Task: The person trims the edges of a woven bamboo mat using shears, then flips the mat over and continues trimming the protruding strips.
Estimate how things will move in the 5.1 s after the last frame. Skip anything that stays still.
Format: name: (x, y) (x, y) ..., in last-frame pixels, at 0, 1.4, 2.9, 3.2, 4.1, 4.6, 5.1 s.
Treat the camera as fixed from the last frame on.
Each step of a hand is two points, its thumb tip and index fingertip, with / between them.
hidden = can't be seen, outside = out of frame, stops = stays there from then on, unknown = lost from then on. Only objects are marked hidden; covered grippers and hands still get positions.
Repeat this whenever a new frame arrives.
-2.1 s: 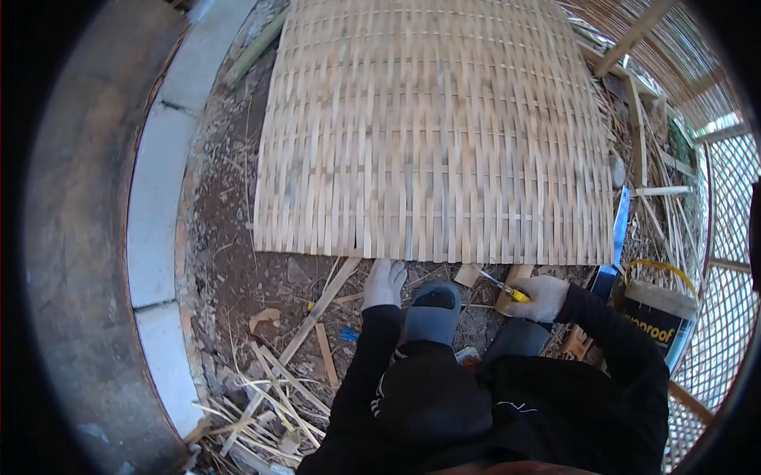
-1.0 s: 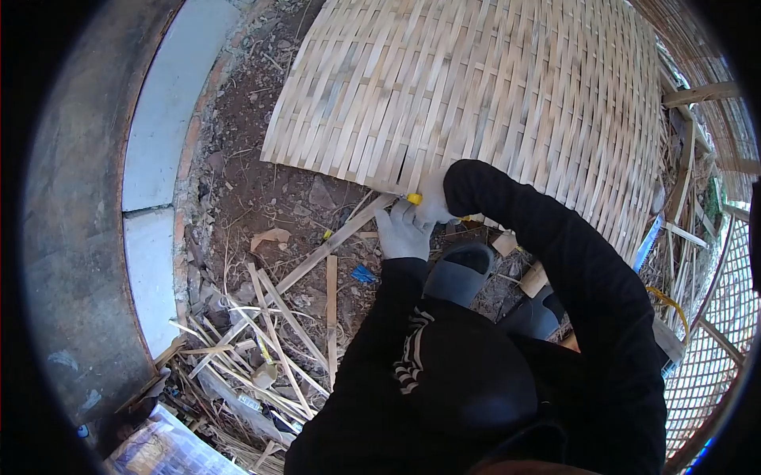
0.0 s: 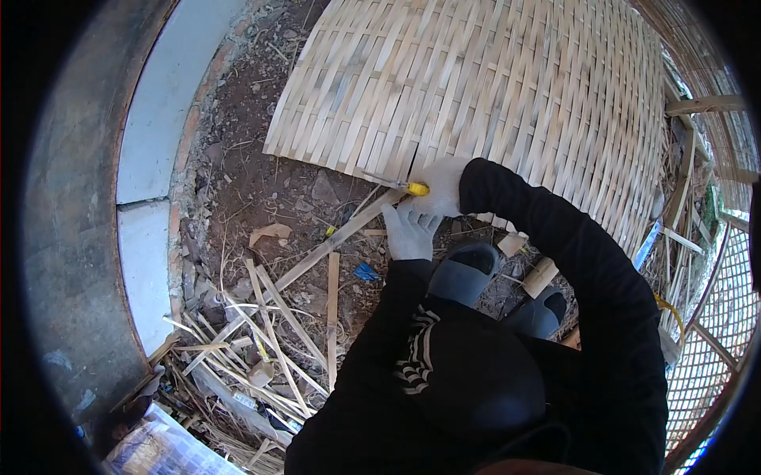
woven bamboo mat: (487, 71) (481, 71) (528, 109) (530, 113) (542, 140) stops
yellow-handled shears: (407, 186) (382, 183) (566, 298) (581, 284) (577, 262) (560, 301) (553, 296)
left hand: (381, 204)/(412, 192) (385, 204)/(410, 190) (424, 200)/(427, 201) (453, 197)/(467, 206) (449, 197)/(451, 206) (457, 199)/(455, 209) (458, 201)/(455, 211)
right hand: (415, 208)/(424, 200) (389, 210)/(402, 197) (567, 319)/(569, 306) (582, 305)/(585, 288) (578, 284)/(576, 272) (564, 319)/(567, 309) (557, 316)/(557, 304)

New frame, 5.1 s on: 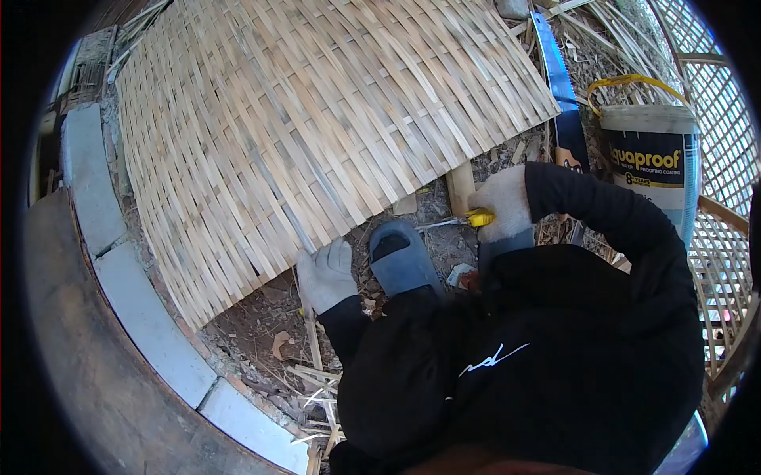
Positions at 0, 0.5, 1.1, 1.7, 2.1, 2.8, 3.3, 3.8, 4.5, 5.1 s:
woven bamboo mat: (307, 116) (304, 117) (310, 113) (317, 116) (315, 116) (312, 116) (311, 116) (312, 115) (314, 106) (304, 81)
yellow-handled shears: (468, 218) (453, 210) (480, 202) (513, 179) (513, 170) (503, 160) (504, 162) (507, 159) (582, 64) (534, 308)
left hand: (295, 252)/(317, 246) (294, 253)/(317, 244) (289, 255)/(310, 240) (284, 260)/(301, 239) (285, 259)/(302, 238) (287, 256)/(307, 239) (287, 256)/(307, 239) (286, 257)/(306, 238) (287, 252)/(307, 237) (298, 248)/(313, 234)
right hand: (487, 236)/(487, 215) (466, 226)/(470, 211) (498, 222)/(495, 201) (524, 199)/(531, 200) (516, 183)/(522, 201) (508, 174)/(514, 192) (508, 171)/(515, 192) (508, 169)/(518, 185) (573, 56)/(561, 67) outside/(449, 450)

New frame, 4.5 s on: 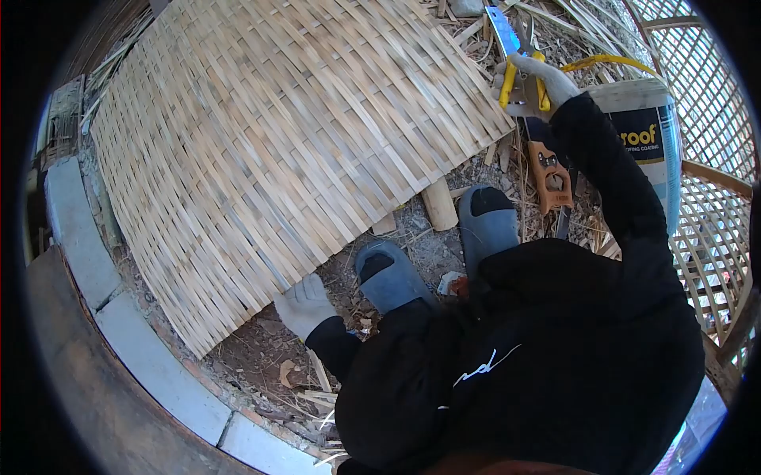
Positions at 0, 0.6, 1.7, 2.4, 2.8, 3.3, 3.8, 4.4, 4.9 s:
woven bamboo mat: (278, 147) (263, 123) stops
yellow-handled shears: (523, 65) (346, 381) (380, 81) (410, 48) (402, 43) (406, 47) (433, 22) (413, 22) (359, 44)
left hand: (269, 294)/(288, 275) (281, 286)/(294, 270) (299, 244)/(263, 250) (332, 225)/(277, 221) (333, 225)/(278, 221) unknown
right hand: (512, 60)/(502, 73) outside/(321, 456) (378, 101)/(399, 101) (409, 64)/(429, 67) (411, 59)/(420, 58) (414, 63)/(427, 60) (442, 32)/(455, 30) (423, 32)/(435, 26) (374, 58)/(386, 53)

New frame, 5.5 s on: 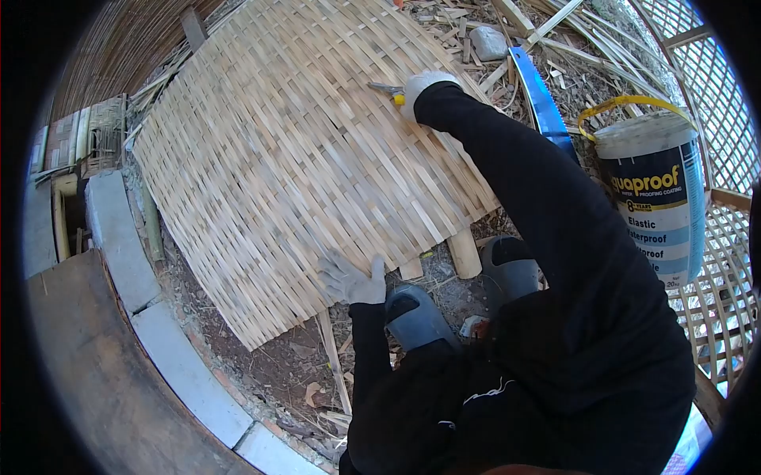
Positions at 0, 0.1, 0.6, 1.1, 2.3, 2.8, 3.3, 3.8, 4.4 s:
yellow-handled shears: (395, 94) (395, 93) (414, 96) (410, 100) (410, 78) (416, 69) (416, 71) (416, 71) (430, 63)
right hand: (404, 108)/(420, 102) (404, 107)/(420, 101) (421, 112)/(442, 106) (418, 116)/(436, 109) (411, 92)/(431, 84) (418, 84)/(433, 81) (418, 82)/(436, 83) (417, 81)/(433, 81) (423, 71)/(437, 81)

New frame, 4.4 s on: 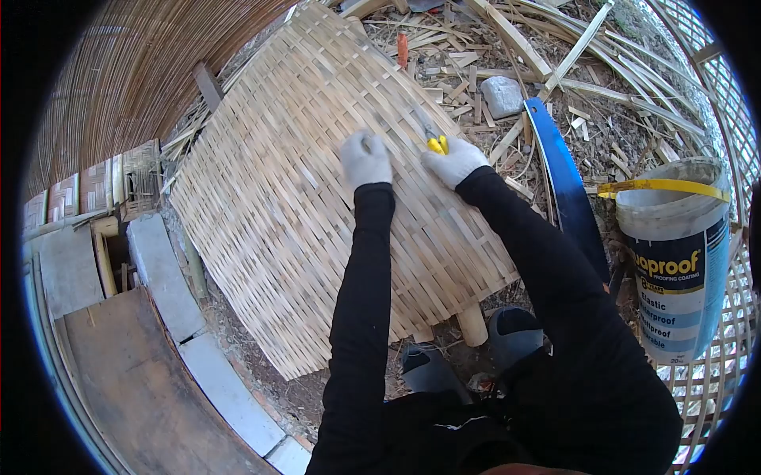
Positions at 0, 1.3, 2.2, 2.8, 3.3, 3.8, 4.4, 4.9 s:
woven bamboo mat: (332, 199) (317, 197) (305, 213) (254, 246) (179, 285) (161, 316) (155, 346) (156, 351)
yellow-handled shears: (434, 139) (423, 108) (445, 113) (446, 154) (379, 224) (306, 270) hidden hidden
left hand: (374, 134)/(365, 133) (329, 356)/(334, 360) (281, 387)/(283, 374) (239, 458)/(236, 443) outside outside outside outside
right hand: (425, 153)/(444, 155) (424, 125)/(441, 101) (432, 129)/(446, 128) (436, 155)/(438, 162) (362, 205)/(365, 212) (316, 291)/(316, 270) unknown

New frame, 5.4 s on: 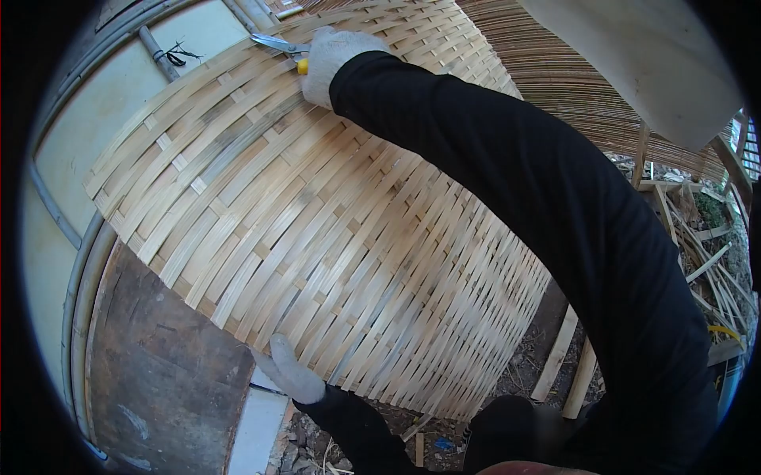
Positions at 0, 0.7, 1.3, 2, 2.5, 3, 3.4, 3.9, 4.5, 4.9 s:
yellow-handled shears: (294, 52) (304, 43) (310, 32) (308, 30) (326, 17) (311, 22) (292, 28) (281, 30) (273, 37) (263, 39)
right hand: (310, 78)/(328, 56) (316, 67)/(334, 58) (336, 46)/(349, 39) (317, 49)/(312, 38) (350, 37)/(355, 28) (335, 35)/(343, 28) (308, 52)/(315, 38) (313, 48)/(316, 35) (301, 48)/(305, 35) (291, 47)/(295, 37)

